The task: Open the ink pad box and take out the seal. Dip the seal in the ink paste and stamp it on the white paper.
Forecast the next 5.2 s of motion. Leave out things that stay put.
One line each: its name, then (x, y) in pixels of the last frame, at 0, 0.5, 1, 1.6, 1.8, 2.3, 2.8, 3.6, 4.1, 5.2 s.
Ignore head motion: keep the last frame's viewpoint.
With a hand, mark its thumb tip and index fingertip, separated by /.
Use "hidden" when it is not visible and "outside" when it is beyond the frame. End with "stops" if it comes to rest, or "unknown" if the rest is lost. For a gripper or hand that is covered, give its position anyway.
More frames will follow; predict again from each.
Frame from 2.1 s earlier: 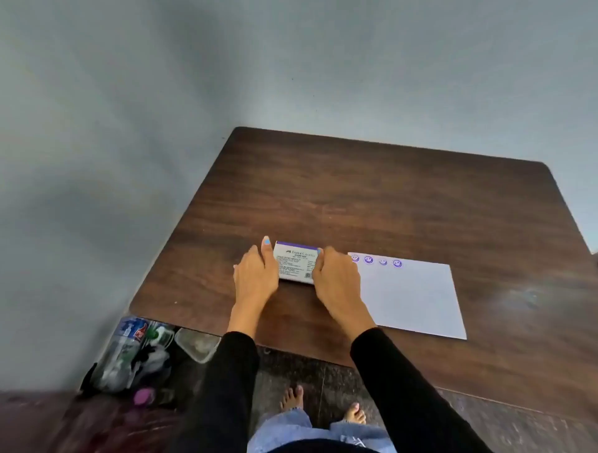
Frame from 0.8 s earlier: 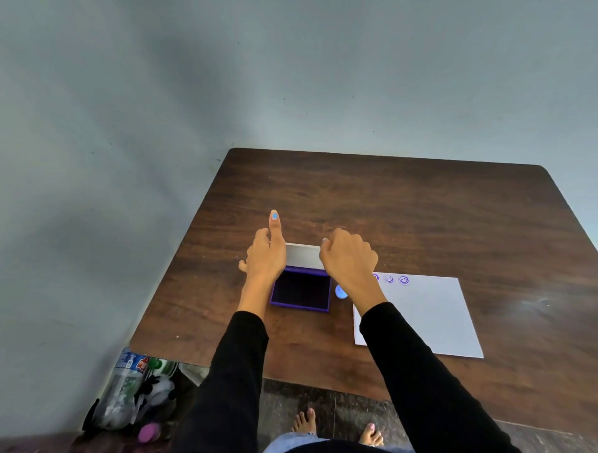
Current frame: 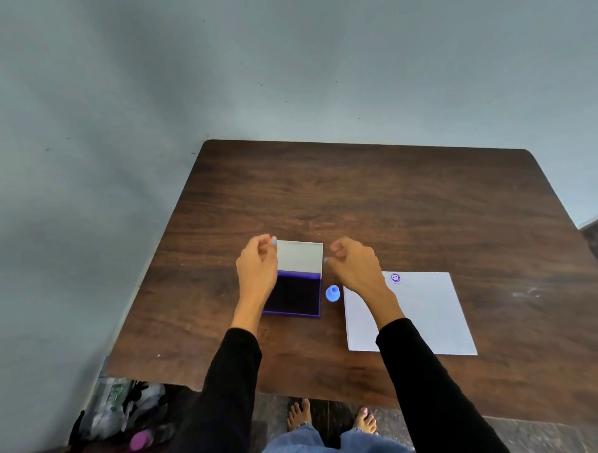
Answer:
small blue seal stamp: (334, 291) (341, 280) (346, 279) (344, 281) (347, 280) (373, 257) (377, 253) (384, 251) (312, 277) (290, 291)
round blue seal cap: (333, 296) (334, 286) (339, 283) (338, 285) (339, 286) (338, 303) stops
white paper with purple stamp marks: (405, 311) (405, 311) (405, 311) (405, 311) (405, 311) (405, 311) (422, 319) (407, 309) stops
left hand: (273, 239)/(271, 238) (333, 291)/(322, 268) (343, 283)/(330, 269) (339, 288)/(330, 272) (342, 290)/(332, 274) (343, 306)/(329, 277) (390, 336)/(367, 294) (346, 302)/(315, 253) (313, 321)/(257, 274) (304, 312)/(260, 272)
right hand: (328, 259)/(332, 250) (334, 278)/(340, 276) (340, 269)/(346, 268) (340, 274)/(345, 272) (344, 278)/(343, 268) (376, 255)/(370, 248) (382, 248)/(377, 244) (387, 251)/(379, 247) (310, 269)/(318, 264) (281, 293)/(289, 284)

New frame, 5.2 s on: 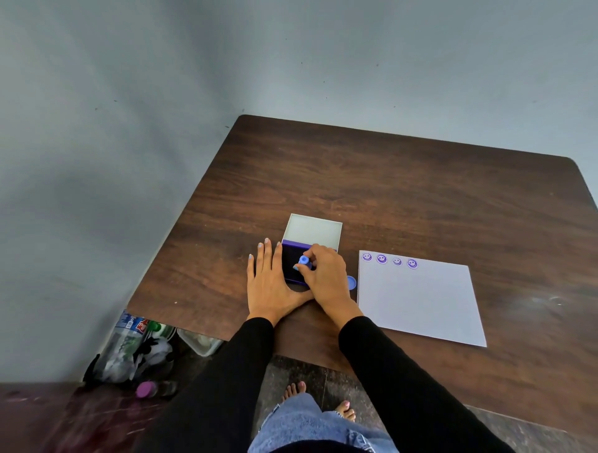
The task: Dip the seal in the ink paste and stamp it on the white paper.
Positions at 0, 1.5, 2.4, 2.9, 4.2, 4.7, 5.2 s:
small blue seal stamp: (305, 262) (416, 250) (446, 263) (439, 264) (434, 266) (540, 264) (533, 263)
left hand: (316, 284)/(277, 241) (373, 292)/(357, 249) (375, 295)/(370, 244) (376, 296)/(370, 244) (376, 296)/(370, 244) (373, 282)/(361, 247) (351, 292)/(347, 271)
right hand: (296, 263)/(304, 256) (425, 245)/(422, 244) (448, 262)/(453, 257) (435, 265)/(444, 256) (428, 264)/(437, 259) (536, 260)/(542, 262) (537, 260)/(530, 263)

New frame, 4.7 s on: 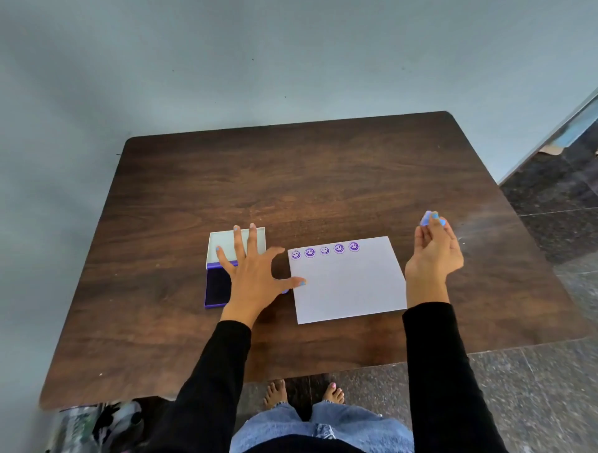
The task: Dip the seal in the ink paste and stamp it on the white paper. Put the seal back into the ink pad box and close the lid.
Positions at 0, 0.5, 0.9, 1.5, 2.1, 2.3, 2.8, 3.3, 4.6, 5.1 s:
purple ink pad box with white hinged lid: (234, 266) (234, 266) (234, 266) (234, 266) (234, 266) (234, 266) (234, 266) (234, 266) (225, 279) (230, 287)
small blue seal stamp: (432, 219) (428, 219) (434, 218) (280, 242) (267, 238) (266, 239) (281, 262) (279, 269) hidden hidden
round blue seal cap: (285, 290) (285, 290) (280, 272) (273, 249) (262, 242) (261, 243) (281, 270) (277, 275) (272, 276) hidden
left hand: (302, 279)/(284, 247) (286, 294)/(278, 274) (281, 278)/(276, 268) (275, 251)/(267, 240) (258, 246)/(248, 231) (257, 246)/(248, 233) (236, 255)/(224, 238) (196, 245)/(190, 244) (165, 226)/(186, 261) (188, 261)/(191, 300)
right hand: (428, 216)/(433, 217) (429, 217)/(427, 219) (439, 215)/(430, 219) (279, 237)/(278, 233) (266, 236)/(263, 230) (264, 238)/(262, 232) (279, 266)/(276, 257) (281, 272)/(274, 250) (255, 244)/(251, 253) (266, 286)/(265, 284)

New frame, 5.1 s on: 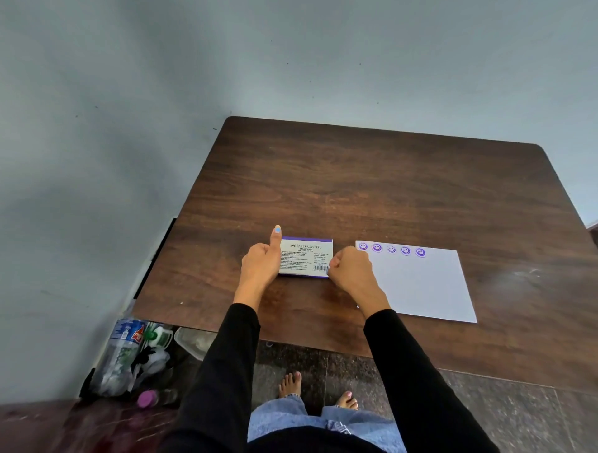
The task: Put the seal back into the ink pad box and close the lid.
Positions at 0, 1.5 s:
left hand: (277, 225)/(272, 260) (301, 221)/(290, 231)
right hand: (337, 266)/(334, 265) (346, 260)/(347, 246)

